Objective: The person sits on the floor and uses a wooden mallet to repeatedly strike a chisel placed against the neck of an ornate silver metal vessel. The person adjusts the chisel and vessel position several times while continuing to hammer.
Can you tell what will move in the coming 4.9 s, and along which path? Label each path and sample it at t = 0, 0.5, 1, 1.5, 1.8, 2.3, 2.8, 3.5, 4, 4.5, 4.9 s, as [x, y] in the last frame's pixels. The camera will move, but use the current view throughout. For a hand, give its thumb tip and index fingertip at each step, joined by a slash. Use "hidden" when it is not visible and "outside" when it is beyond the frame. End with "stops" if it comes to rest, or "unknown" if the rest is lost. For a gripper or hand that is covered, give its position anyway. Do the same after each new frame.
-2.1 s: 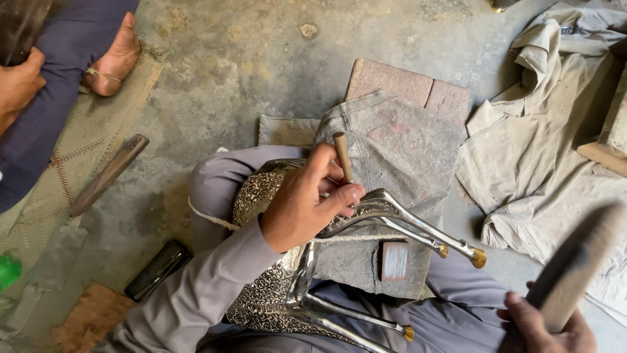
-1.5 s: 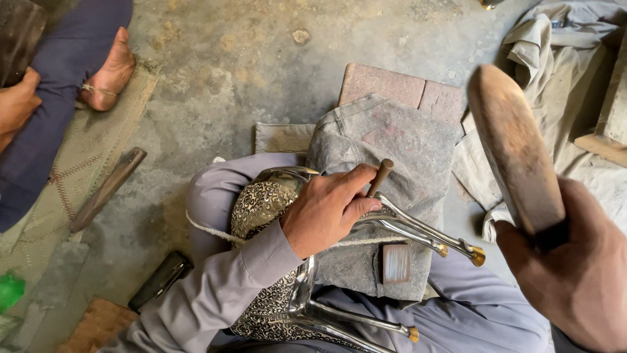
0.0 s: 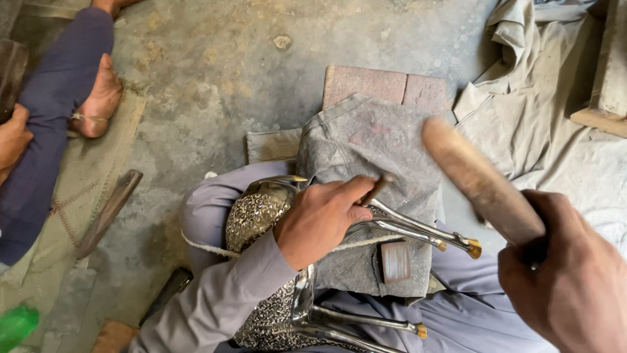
wooden mallet: [492, 194] [495, 199] [470, 203] [523, 184] [474, 204] [463, 218] [492, 211] [444, 163] [485, 183] [483, 192] [429, 163]
small metal chisel: [374, 191] [370, 193] [375, 192] [378, 189] [380, 188] [375, 192] [367, 203] [311, 191] [356, 189] [350, 192] [281, 192]
left hand: [371, 213]/[369, 193] [370, 216]/[368, 189] [375, 216]/[368, 195] [377, 213]/[372, 189] [377, 211]/[375, 187] [373, 216]/[375, 189] [359, 224]/[363, 198] [322, 208]/[311, 189] [348, 214]/[350, 189] [342, 218]/[345, 187] [299, 211]/[281, 198]
right hand: [518, 247]/[524, 196] [522, 249]/[533, 197] [512, 238]/[520, 184] [507, 242]/[518, 194] [511, 244]/[529, 195] [504, 259]/[511, 207] [502, 270]/[503, 216] [488, 215]/[489, 159] [485, 240]/[491, 194] [492, 246]/[505, 192] [469, 222]/[461, 157]

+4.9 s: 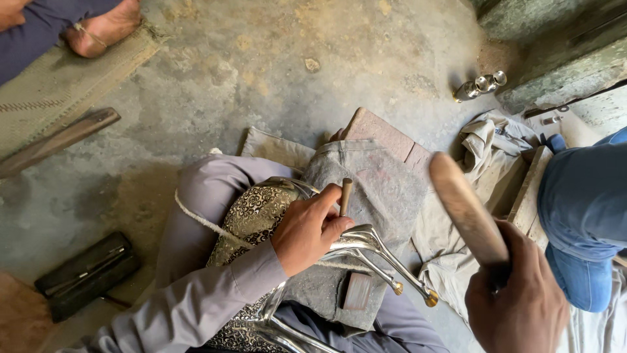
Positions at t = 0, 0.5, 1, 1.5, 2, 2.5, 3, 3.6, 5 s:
wooden mallet: [472, 221] [433, 209] [439, 196] [431, 196] [436, 183] [433, 193] [423, 199] [416, 241] [491, 246]
small metal chisel: [344, 199] [345, 205] [344, 199] [342, 201] [345, 199] [343, 204] [334, 202] [327, 220] [376, 228]
left hand: [354, 221]/[342, 204] [351, 224]/[342, 209] [349, 221]/[340, 206] [347, 222]/[338, 207] [348, 222]/[340, 205] [348, 225]/[340, 213] [342, 220]/[334, 205] [345, 223]/[337, 195] [371, 244]/[375, 221]
right hand: [488, 273]/[501, 225] [478, 233]/[466, 190] [475, 227]/[468, 183] [469, 229]/[460, 194] [472, 224]/[462, 199] [473, 231]/[469, 196] [477, 234]/[471, 187] [472, 272]/[457, 224] [470, 294]/[489, 252]

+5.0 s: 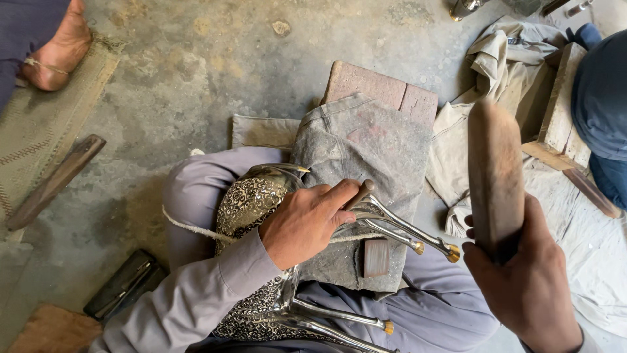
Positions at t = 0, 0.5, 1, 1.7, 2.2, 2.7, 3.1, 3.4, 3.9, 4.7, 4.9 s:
wooden mallet: [497, 186] [469, 203] [455, 220] [472, 147] [430, 163] [411, 183] [412, 185] [413, 190] [395, 201] [370, 210] [363, 207]
small metal chisel: [358, 197] [361, 198] [365, 207] [324, 194] [325, 189] [326, 191] [326, 193] [326, 195] [301, 207] [300, 218] [299, 216]
left hand: [355, 216]/[355, 190] [354, 219]/[361, 189] [343, 216]/[364, 193] [333, 209]/[324, 191] [334, 205]/[324, 188] [335, 206]/[326, 187] [334, 208]/[328, 182] [332, 211]/[323, 191] [319, 220]/[304, 217] [313, 220]/[304, 211] [312, 220]/[305, 211]
right hand: [481, 247]/[496, 194] [485, 246]/[491, 193] [477, 258]/[491, 206] [450, 226]/[468, 175] [460, 203]/[462, 150] [469, 208]/[455, 158] [472, 213]/[461, 162] [478, 223]/[457, 168] [470, 232]/[448, 169] [441, 221]/[410, 180] [439, 220]/[414, 183]

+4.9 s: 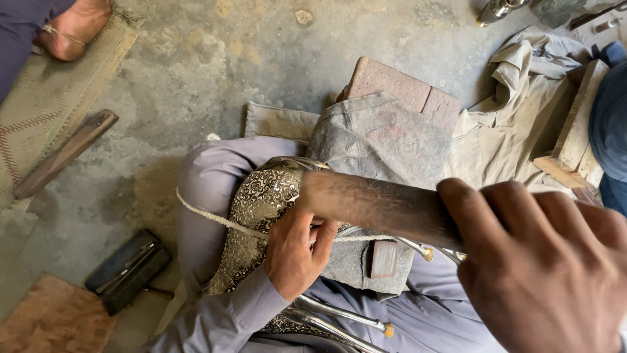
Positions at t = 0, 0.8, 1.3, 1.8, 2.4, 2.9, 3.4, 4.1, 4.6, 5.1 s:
wooden mallet: [397, 211] [395, 214] [441, 248] [525, 285] [538, 289] [481, 276] [516, 294] [473, 270] [376, 273] [502, 259]
small metal chisel: [323, 213] [321, 208] [320, 204] [417, 217] [434, 232] [438, 234] [437, 236] [423, 201] [368, 131] [350, 196]
ornate silver animal-shaped vessel: [265, 249] [265, 249] [265, 249] [285, 257] [291, 263] [293, 261] [293, 261] [288, 259] [286, 260] [278, 257]
left hand: [337, 218]/[329, 208] [336, 224]/[328, 221] [340, 211]/[329, 206] [405, 238]/[421, 212] [409, 246]/[426, 227] [410, 245]/[426, 229] [406, 239]/[425, 227] [410, 223]/[420, 201] [368, 161]/[364, 139] [358, 222]/[354, 186]
right hand: [477, 232]/[455, 190] [472, 229]/[460, 191] [523, 296]/[515, 239] [475, 307]/[504, 300] [493, 311]/[526, 286] [484, 309]/[516, 287] [478, 320]/[504, 294] [458, 311]/[498, 281] [418, 300]/[410, 254] [483, 306]/[521, 272]

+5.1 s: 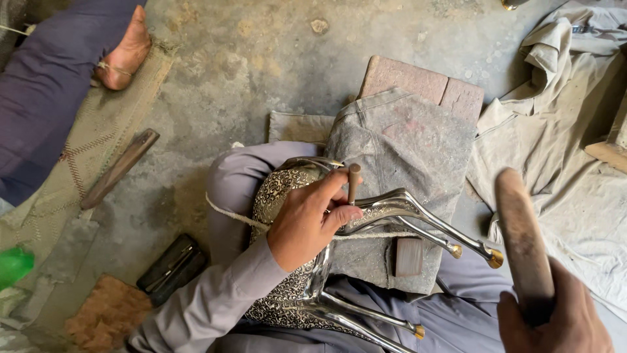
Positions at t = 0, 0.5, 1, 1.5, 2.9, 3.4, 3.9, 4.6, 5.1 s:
wooden mallet: [525, 247] [456, 168] [398, 179] [400, 186] [372, 209] [386, 209] [387, 200] [431, 161] [427, 167]
small metal chisel: [353, 186] [355, 187] [333, 193] [323, 200] hidden hidden hidden [343, 185] [345, 186]
left hand: [362, 211]/[356, 176] [356, 209]/[354, 182] [343, 206]/[331, 193] [336, 216]/[325, 199] [336, 225]/[325, 219] [338, 219]/[333, 208] [341, 216]/[333, 209] [353, 200]/[344, 178] [357, 200]/[345, 189]
right hand: [506, 298]/[547, 260] [492, 222]/[498, 176] [468, 203]/[451, 149] [491, 232]/[461, 160] [445, 232]/[428, 178] [463, 228]/[450, 181] [473, 226]/[443, 175] [512, 200]/[487, 129] [489, 188]/[461, 129]

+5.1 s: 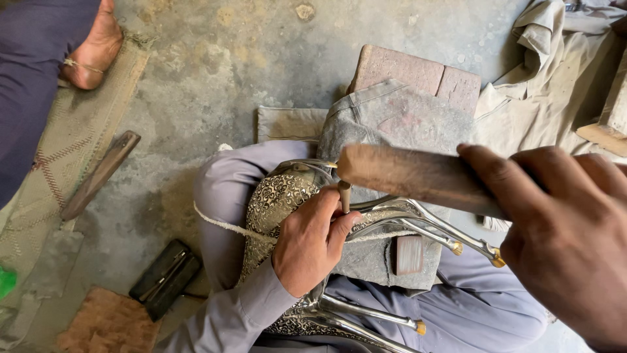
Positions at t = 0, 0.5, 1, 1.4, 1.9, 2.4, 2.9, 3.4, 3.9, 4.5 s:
wooden mallet: [436, 179] [475, 160] [437, 196] [450, 189] [449, 199] [457, 165] [462, 173] [500, 154] [448, 185] [474, 180]
small metal chisel: [345, 198] [345, 198] [349, 201] [352, 198] [355, 197] [353, 186] [356, 178] [371, 181] [356, 185] [361, 184]
left hand: [359, 213]/[345, 201] [356, 216]/[346, 197] [359, 219]/[348, 197] [358, 218]/[353, 188] [357, 216]/[354, 187] [358, 211]/[350, 186] [363, 202]/[357, 175] [360, 200]/[367, 177] [361, 210]/[351, 186] [367, 206]/[357, 186]
right hand: [507, 203]/[475, 139] [514, 218]/[506, 142] [523, 229]/[499, 160] [521, 232]/[502, 166] [519, 241]/[498, 171] [511, 218]/[498, 161] [533, 224]/[519, 156] [522, 220]/[514, 161] [523, 216]/[506, 156] [521, 208]/[514, 156]

